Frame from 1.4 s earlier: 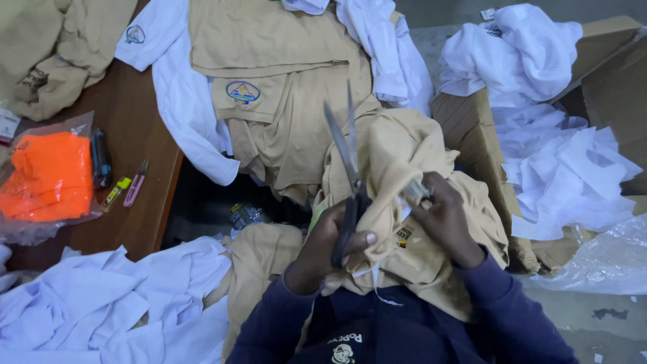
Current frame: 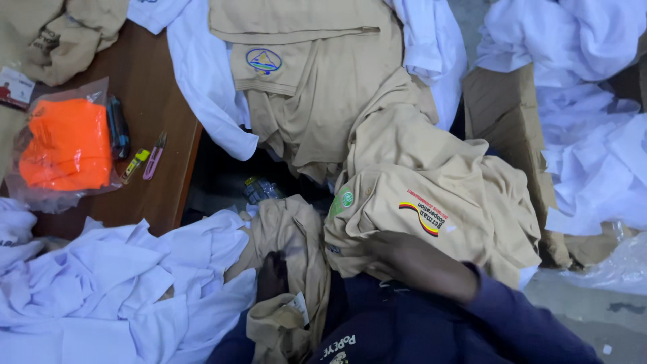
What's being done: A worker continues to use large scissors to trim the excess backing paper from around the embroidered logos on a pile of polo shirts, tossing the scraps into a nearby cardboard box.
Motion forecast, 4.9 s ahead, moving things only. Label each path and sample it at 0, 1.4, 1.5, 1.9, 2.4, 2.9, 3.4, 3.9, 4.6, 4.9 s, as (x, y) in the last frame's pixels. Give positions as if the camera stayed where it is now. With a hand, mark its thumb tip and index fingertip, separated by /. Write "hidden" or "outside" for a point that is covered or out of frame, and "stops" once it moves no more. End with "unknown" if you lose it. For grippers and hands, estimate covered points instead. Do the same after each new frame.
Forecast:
large black-handled scissors: hidden (361, 115) (406, 155) (490, 223) (493, 240) (407, 192) (434, 199) (481, 231) (409, 176) (457, 205)
beige embroidered polo shirt: (430, 207) (422, 201) (429, 199) (415, 187) (423, 195) (441, 187) (443, 194) (424, 186) (439, 195) (427, 191)
left hand: (258, 257)/(264, 252) (358, 150)/(343, 133) (414, 193)/(397, 168) (482, 233)/(464, 224) (488, 278)/(477, 245) (432, 206)/(423, 198) (438, 225)/(431, 212) (467, 263)/(468, 238) (438, 210)/(427, 203) (477, 243)/(456, 219)
right hand: (365, 268)/(350, 252) (477, 161)/(476, 169) (477, 154)/(476, 162) (487, 144)/(486, 139) (507, 250)/(499, 259) (463, 253)/(438, 241) (447, 251)/(435, 235) (453, 238)/(452, 234) (453, 234)/(448, 225) (438, 233)/(431, 223)

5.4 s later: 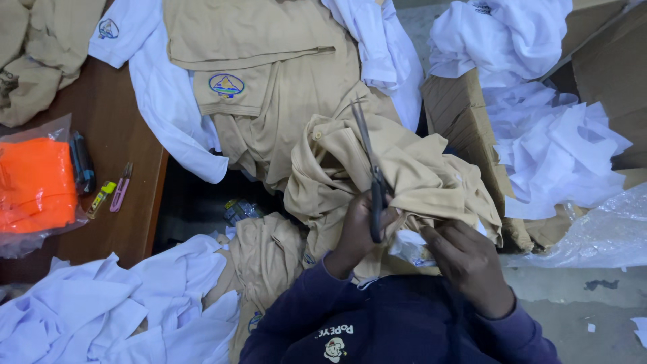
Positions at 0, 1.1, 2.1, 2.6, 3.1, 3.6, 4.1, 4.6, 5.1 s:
large black-handled scissors: (375, 177) (356, 172) (381, 184) (477, 270) (393, 218) (382, 214) (378, 239) (345, 291) (364, 285)
beige embroidered polo shirt: (389, 192) (386, 196) (382, 190) (377, 188) (375, 197) (386, 200) (386, 200) (388, 196) (385, 195)
white backing paper scrap: hidden hidden hidden hidden (444, 243) (436, 258) (444, 243) (433, 246) (425, 259)
white backing paper scrap: (411, 247) (440, 213) (431, 219) hidden hidden hidden hidden hidden hidden
left hand: (400, 209)/(391, 207) (366, 198)/(359, 180) (398, 218)/(387, 208) (420, 276)/(433, 244) (414, 260)/(405, 224) (409, 240)/(399, 236) (367, 273)/(372, 257) (317, 318)/(322, 315) (334, 314)/(333, 304)
right hand: (427, 239)/(422, 229) (487, 200)/(483, 216) (460, 185)/(474, 186) (440, 222)/(429, 229) (455, 244)/(465, 266) (414, 278)/(404, 295) (421, 260)/(413, 256) (419, 263)/(412, 258) (403, 278)/(396, 272)

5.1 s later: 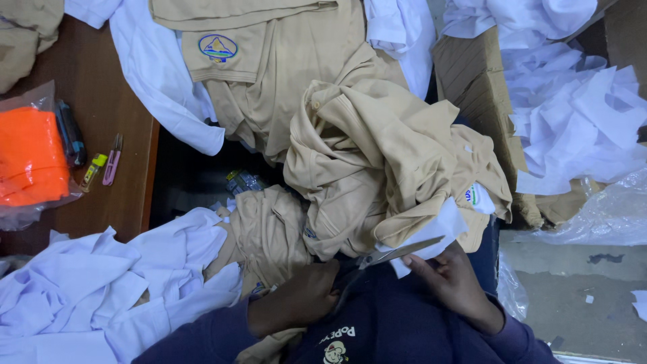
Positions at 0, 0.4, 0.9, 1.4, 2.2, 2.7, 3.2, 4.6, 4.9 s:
large black-handled scissors: (366, 263) (385, 255) (386, 215) (405, 160) (381, 171) (405, 171) (346, 165) (381, 235) (395, 221)
beige embroidered polo shirt: (389, 172) (384, 168) (384, 165) (394, 172) (388, 160) (382, 166) (393, 177) (389, 164) (377, 164)
white backing paper scrap: (430, 239) (418, 251) (398, 267) hidden hidden hidden hidden hidden hidden
white backing paper scrap: hidden hidden hidden (431, 207) (476, 203) (469, 184) (380, 153) (469, 139) (448, 150)
left hand: (335, 292)/(334, 282) (356, 282)/(362, 262) (371, 250)/(367, 239) (404, 193)/(383, 172) (411, 203)/(402, 190) (444, 214)/(426, 197) (373, 188)/(360, 181) (370, 269)/(363, 261) (387, 257)/(381, 247)
right hand: (406, 259)/(400, 251) (398, 268)/(396, 256) (426, 284)/(380, 244) (560, 131)/(551, 147) (457, 227)/(463, 206) (519, 168)/(512, 184) (406, 135)/(415, 126) (468, 163)/(453, 165) (442, 182)/(433, 197)

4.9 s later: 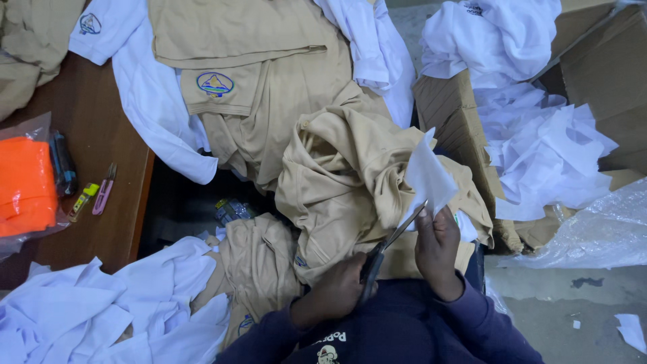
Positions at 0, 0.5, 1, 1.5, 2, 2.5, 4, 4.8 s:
large black-handled scissors: (382, 247) (387, 242) (382, 240) (360, 262) (366, 263) (367, 264) (369, 273) (365, 205)
beige embroidered polo shirt: (364, 192) (369, 194) (368, 191) (370, 191) (366, 190) (365, 189) (376, 191) (382, 193)
white backing paper scrap: (429, 180) (430, 195) (436, 209) (440, 229) (428, 248) (420, 257) (413, 289) (545, 171)
left hand: (375, 283)/(369, 273) (382, 269)/(369, 262) (377, 263)/(361, 257) (341, 284)/(332, 269) (343, 293)/(346, 278) (340, 298)/(341, 280) (336, 297)/(335, 287) (362, 242)/(349, 240)
right hand: (424, 209)/(417, 223) (419, 227)/(416, 242) (433, 227)/(427, 211) (441, 223)/(441, 204) (427, 248)/(429, 213) (418, 264)/(415, 235) (410, 279)/(402, 278) (558, 153)/(602, 157)

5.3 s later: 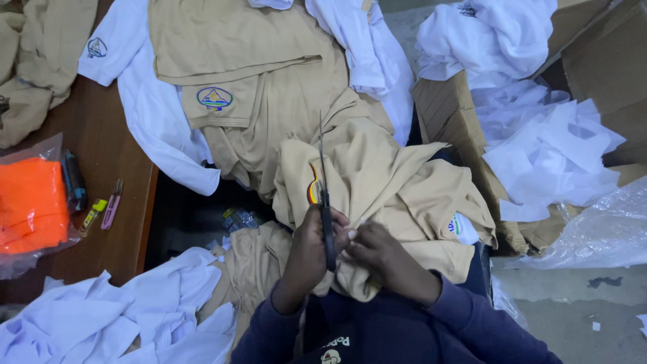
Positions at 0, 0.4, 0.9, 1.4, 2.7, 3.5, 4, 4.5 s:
large black-handled scissors: (326, 198) (258, 190) (326, 201) (328, 209) (487, 292) (372, 224) (351, 206) hidden
beige embroidered polo shirt: (384, 207) (377, 223) (389, 218) (380, 209) (378, 226) (383, 216) (385, 207) (371, 207)
left hand: (354, 232)/(342, 220) (295, 201)/(287, 201) (338, 237)/(329, 232) (363, 254)/(360, 242) (455, 334)/(452, 319) (396, 260)/(395, 245) (379, 249)/(374, 224) (373, 215)/(373, 213)
right hand: (346, 278)/(345, 253) (452, 238)/(441, 224) (413, 260)/(419, 225) (446, 221)/(429, 198) (424, 198)/(382, 171) (427, 241)/(417, 230) (426, 224)/(416, 210) (419, 220)/(412, 197)

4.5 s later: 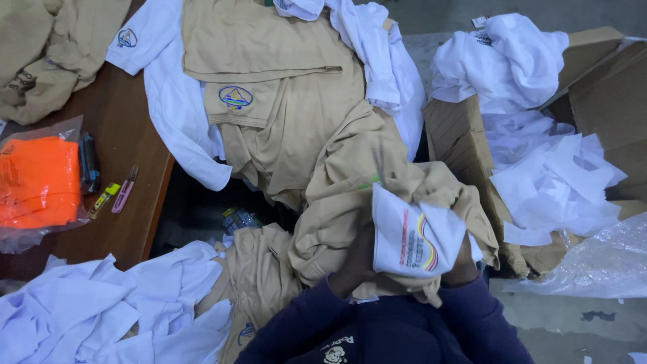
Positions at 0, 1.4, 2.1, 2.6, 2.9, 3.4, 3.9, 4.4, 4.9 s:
large black-handled scissors: hidden (301, 182) (323, 193) (384, 222) (362, 196) (388, 173) (375, 210) (386, 240) (368, 274)
beige embroidered polo shirt: (379, 212) (383, 215) (375, 224) (375, 221) (381, 222) (390, 221) (381, 225) (388, 211) (386, 209)
white backing paper sheet with logo stitching: (414, 235) (381, 233) (412, 229) (425, 228) (424, 229) (415, 247) (410, 230) (432, 189) (436, 176)
left hand: (381, 221)/(381, 218) (351, 202)/(338, 188) (370, 223)/(364, 210) (405, 269)/(402, 258) (386, 235)/(383, 211) (408, 214)/(393, 203) (393, 237)/(397, 228) (386, 273)/(381, 267) (347, 313)/(344, 309)
right hand: (424, 230)/(419, 207) (416, 231)/(411, 228) (453, 224)/(462, 200) (402, 259)/(409, 246) (386, 273)/(402, 256) (411, 265)/(411, 276) (410, 246)/(401, 251) (427, 203)/(422, 211) (438, 185)/(432, 191)

